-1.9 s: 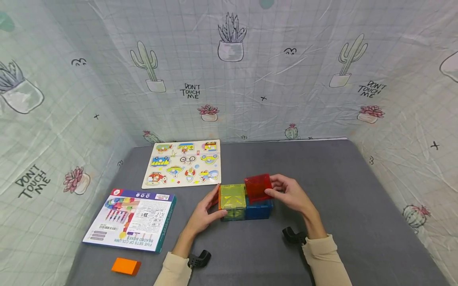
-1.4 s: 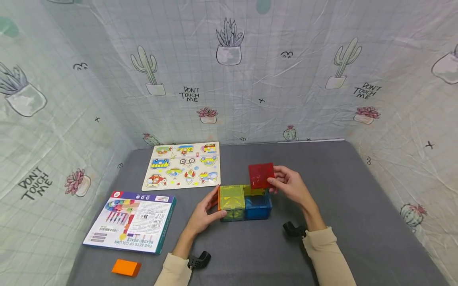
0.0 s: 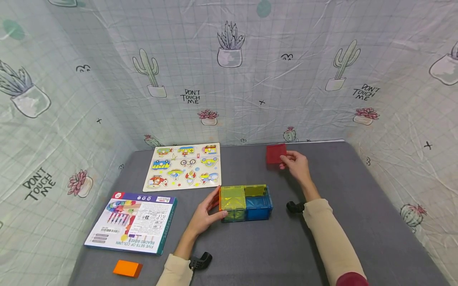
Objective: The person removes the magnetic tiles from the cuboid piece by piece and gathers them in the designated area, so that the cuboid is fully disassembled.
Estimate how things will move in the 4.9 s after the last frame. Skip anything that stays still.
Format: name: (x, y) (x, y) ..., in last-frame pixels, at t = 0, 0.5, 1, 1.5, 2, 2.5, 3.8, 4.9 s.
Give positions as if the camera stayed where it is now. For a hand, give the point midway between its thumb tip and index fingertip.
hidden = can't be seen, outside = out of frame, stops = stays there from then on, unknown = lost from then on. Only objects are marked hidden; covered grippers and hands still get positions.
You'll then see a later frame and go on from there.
right hand: (281, 154) (285, 154) (286, 153) (284, 156) (285, 156) (285, 156) (284, 153) (275, 176)

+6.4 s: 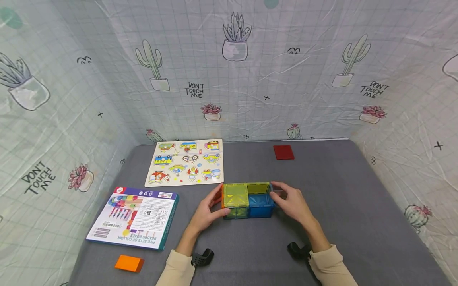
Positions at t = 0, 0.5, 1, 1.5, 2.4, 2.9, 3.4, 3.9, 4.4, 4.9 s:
light blue square magnetic tile: (273, 199) (273, 198) (274, 199) (277, 199) (279, 200) (280, 197) (280, 191) (286, 178) (290, 162) (299, 155)
right hand: (270, 189) (275, 189) (278, 191) (282, 196) (282, 201) (283, 196) (289, 188) (293, 176) (299, 163) (307, 155)

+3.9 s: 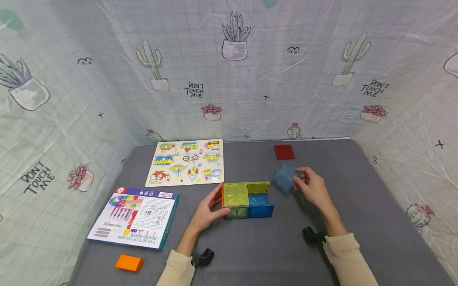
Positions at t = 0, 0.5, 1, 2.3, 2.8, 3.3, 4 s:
light blue square magnetic tile: (286, 178) (290, 162) (299, 154) (310, 151) stops
right hand: (294, 176) (299, 162) (307, 155) (318, 153) (316, 153) (313, 155) (312, 157)

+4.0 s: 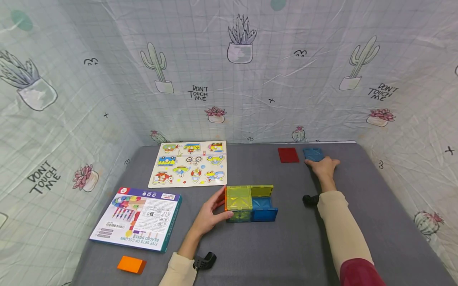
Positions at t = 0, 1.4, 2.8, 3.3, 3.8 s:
right hand: (316, 161) (320, 148) (301, 169) (290, 186) (277, 202)

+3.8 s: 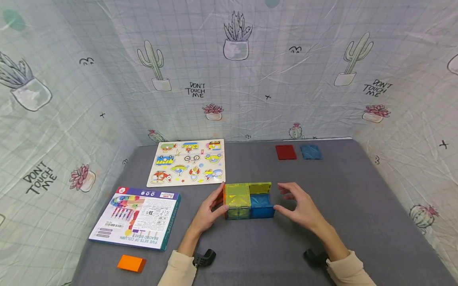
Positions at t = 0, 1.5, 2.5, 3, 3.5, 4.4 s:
right hand: (275, 198) (270, 214) (270, 215) (271, 217) (272, 218) (272, 214)

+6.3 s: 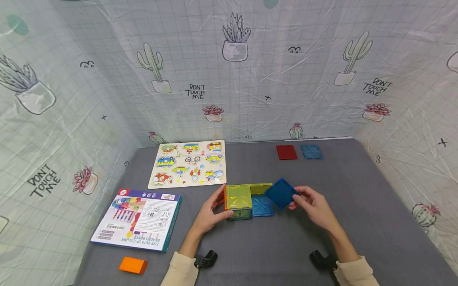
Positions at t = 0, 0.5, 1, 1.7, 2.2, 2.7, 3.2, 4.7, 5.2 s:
dark blue square magnetic tile: (281, 194) (298, 174) (316, 159) (330, 147) (338, 145) (338, 148) stops
right hand: (293, 195) (308, 178) (327, 164) (340, 153) (347, 149) (346, 150) (345, 152) stops

